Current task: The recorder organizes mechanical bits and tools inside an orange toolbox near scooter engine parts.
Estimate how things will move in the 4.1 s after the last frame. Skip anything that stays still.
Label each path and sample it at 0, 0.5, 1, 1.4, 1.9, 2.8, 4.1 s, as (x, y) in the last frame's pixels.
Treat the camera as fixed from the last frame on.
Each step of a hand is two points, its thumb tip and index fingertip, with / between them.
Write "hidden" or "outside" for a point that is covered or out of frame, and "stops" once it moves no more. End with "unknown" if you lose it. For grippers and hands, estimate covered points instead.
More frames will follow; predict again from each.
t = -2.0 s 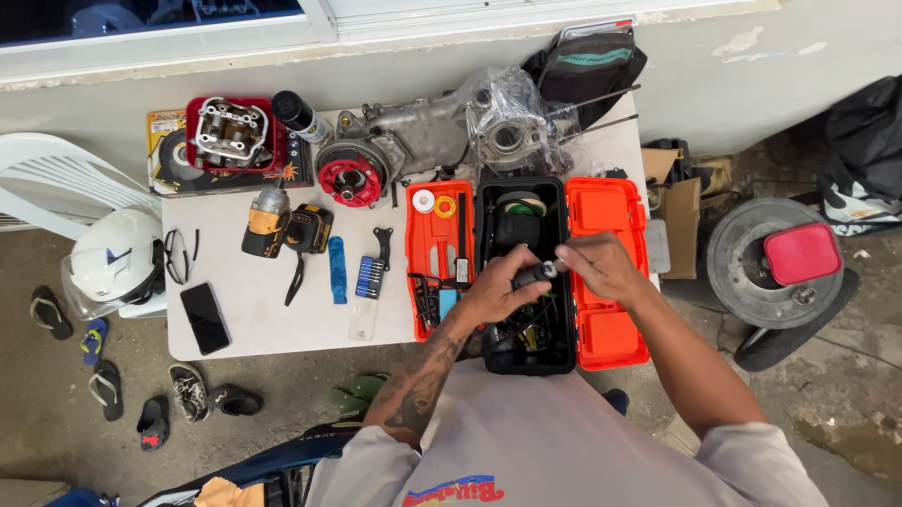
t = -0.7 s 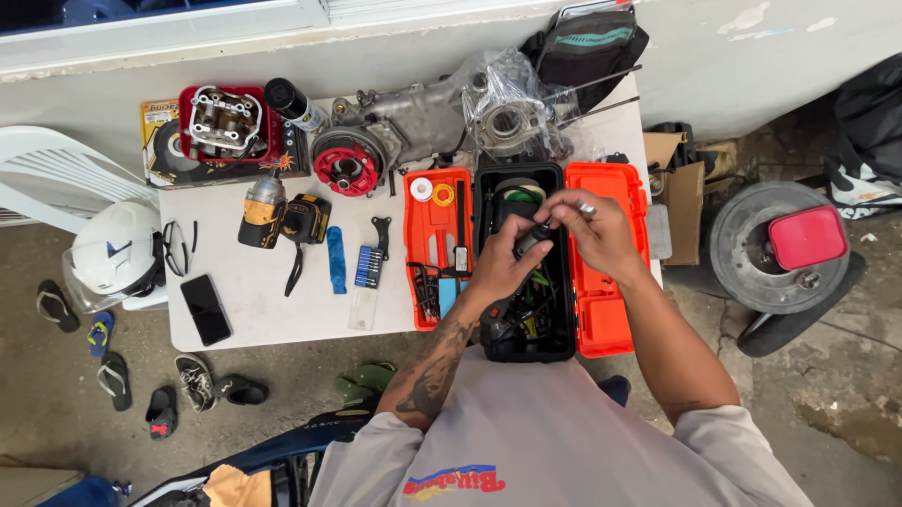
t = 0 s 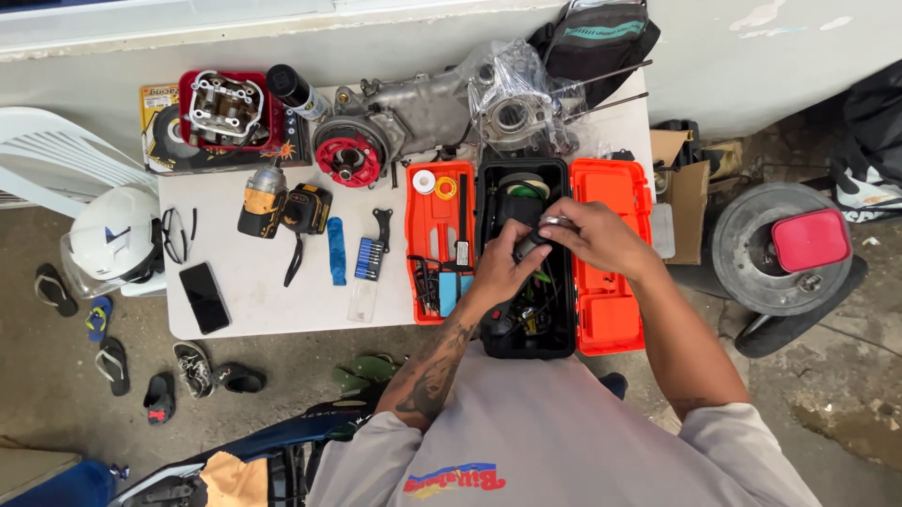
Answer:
black rotary tool: (513, 282) (501, 284) (500, 284) (512, 254) stops
small silver wrench: (555, 221) (511, 220) (508, 194) (422, 217) (409, 229) hidden (447, 238)
clear case of bits with blue holder: (366, 268) (366, 268) (366, 268) (356, 226) (359, 240) (334, 234) (400, 241)
left hand: (546, 250)/(531, 239) (529, 240)/(517, 238) (503, 231)/(495, 215) (389, 246)/(390, 235) (383, 261)/(356, 244) (363, 244)/(358, 230) (405, 247)/(395, 238)
right hand: (547, 232)/(548, 221) (519, 225)/(529, 213) (501, 210)/(499, 204) (409, 236)/(411, 233) (395, 248)/(396, 244) (372, 248)/(372, 239) (434, 253)/(432, 257)

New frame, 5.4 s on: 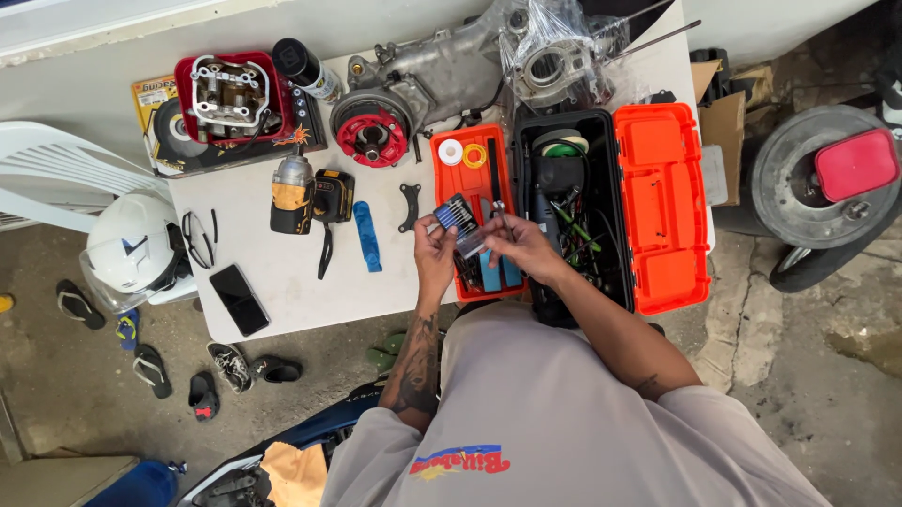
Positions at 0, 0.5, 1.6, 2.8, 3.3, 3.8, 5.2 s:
small silver wrench: (503, 217) (508, 200) (493, 198) (535, 193) (532, 197) hidden (516, 190)
clear case of bits with blue holder: (461, 224) (470, 221) (478, 233) (475, 225) (474, 215) (481, 215) (473, 218)
left hand: (454, 228)/(442, 220) (460, 231)/(454, 224) (445, 212)/(474, 194) (458, 213)/(456, 189) (459, 209)/(452, 179) (456, 211)/(471, 190) (476, 234)/(472, 224)
right hand: (487, 237)/(483, 233) (493, 216)/(492, 218) (484, 218)/(492, 223) (486, 230)/(503, 192) (486, 226)/(502, 184) (470, 229)/(484, 197) (482, 219)/(491, 204)

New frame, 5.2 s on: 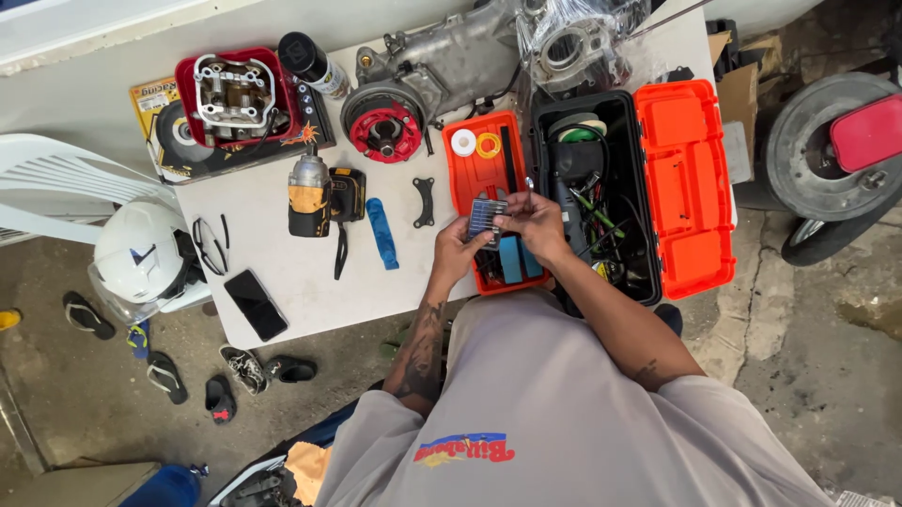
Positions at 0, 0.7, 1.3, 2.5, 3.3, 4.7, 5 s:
small silver wrench: (530, 187) (542, 192) (541, 197) (535, 199) hidden (509, 200) (520, 213)
clear case of bits with blue holder: (486, 217) (475, 157) (481, 157) (485, 157) hidden (476, 158) (476, 158)
flat black metal bracket: (424, 201) (424, 201) (424, 201) (424, 201) (424, 201) (417, 184) (456, 177)
left hand: (490, 232)/(485, 222) (468, 167)/(462, 145) (467, 170)/(472, 158) (489, 155)/(470, 132) (492, 148)/(499, 120) (426, 196)/(405, 172) (450, 193)/(451, 169)
right hand: (496, 218)/(504, 202) (518, 203)/(522, 200) (520, 208)/(522, 203) (515, 213)/(519, 209) (514, 223)/(516, 221) (502, 225)/(503, 224) (504, 226)/(504, 224)

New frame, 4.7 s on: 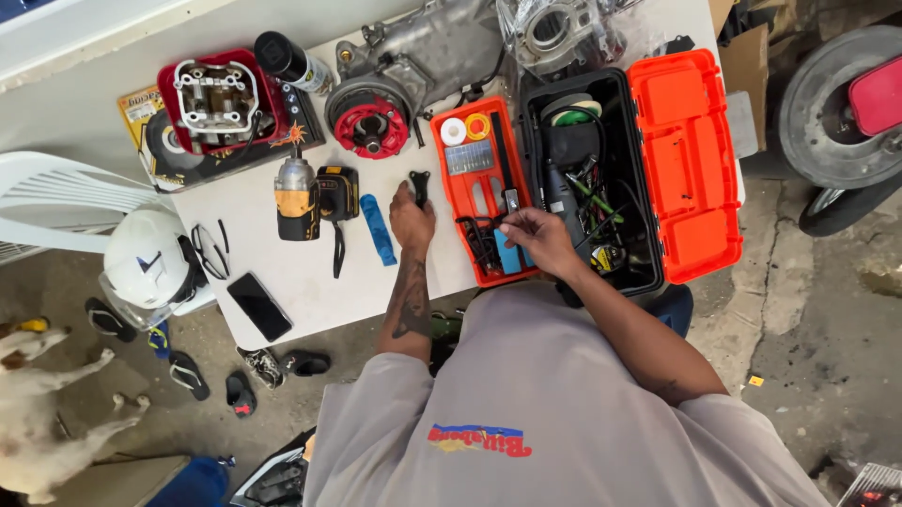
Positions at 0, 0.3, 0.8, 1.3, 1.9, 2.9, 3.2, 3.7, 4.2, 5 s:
black rotary tool: (564, 204) (564, 204) (564, 204) (564, 204) (564, 204) (564, 204) (564, 204) (564, 204) (564, 204) (624, 234)
small silver wrench: (510, 203) (520, 216) (575, 209) (624, 202) (624, 193) (581, 221) (492, 233) (432, 231) (450, 207) (497, 220)
flat black metal bracket: (420, 190) (456, 181) (471, 167) (590, 255) hidden hidden hidden hidden hidden hidden
left hand: (429, 202)/(405, 181) (451, 199)/(450, 175) (485, 182)/(468, 167) (584, 275)/(579, 252) (591, 265)/(594, 248) (566, 246)/(557, 219) (488, 247)/(488, 238) (437, 236)/(432, 234) (448, 207)/(442, 203) (567, 240)/(595, 213)
right hand: (505, 229)/(506, 227) (507, 229)/(507, 227) (552, 206)/(546, 205) (615, 241)/(625, 198) (611, 207)/(620, 191) (573, 224)/(562, 212) (554, 231)/(545, 225) (532, 235)/(528, 232) (628, 188)/(633, 186) (636, 238)/(643, 223)

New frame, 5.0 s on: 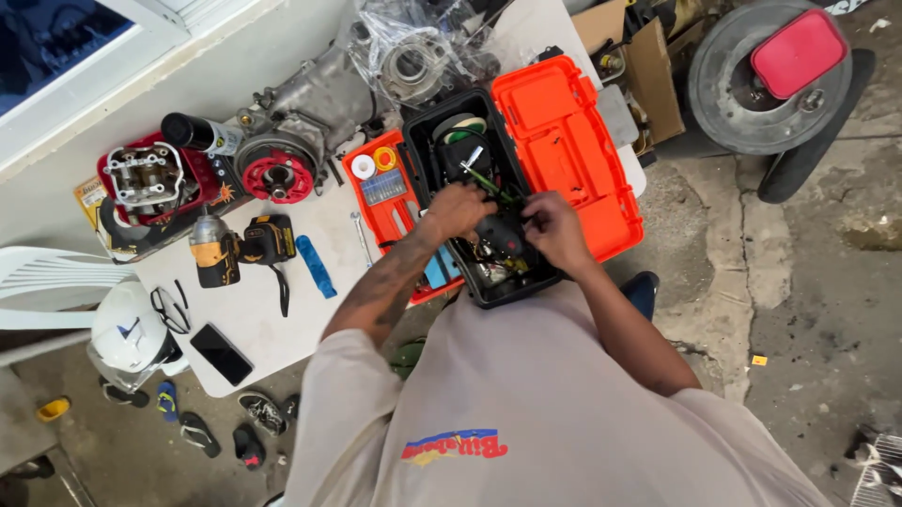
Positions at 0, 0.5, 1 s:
black rotary tool: (493, 230) (481, 225) (461, 279)
left hand: (470, 243)/(491, 212) (419, 254)/(441, 230) (448, 288)/(474, 273)
right hand: (528, 229)/(527, 213) (525, 203)/(548, 141) (552, 103)/(552, 121)

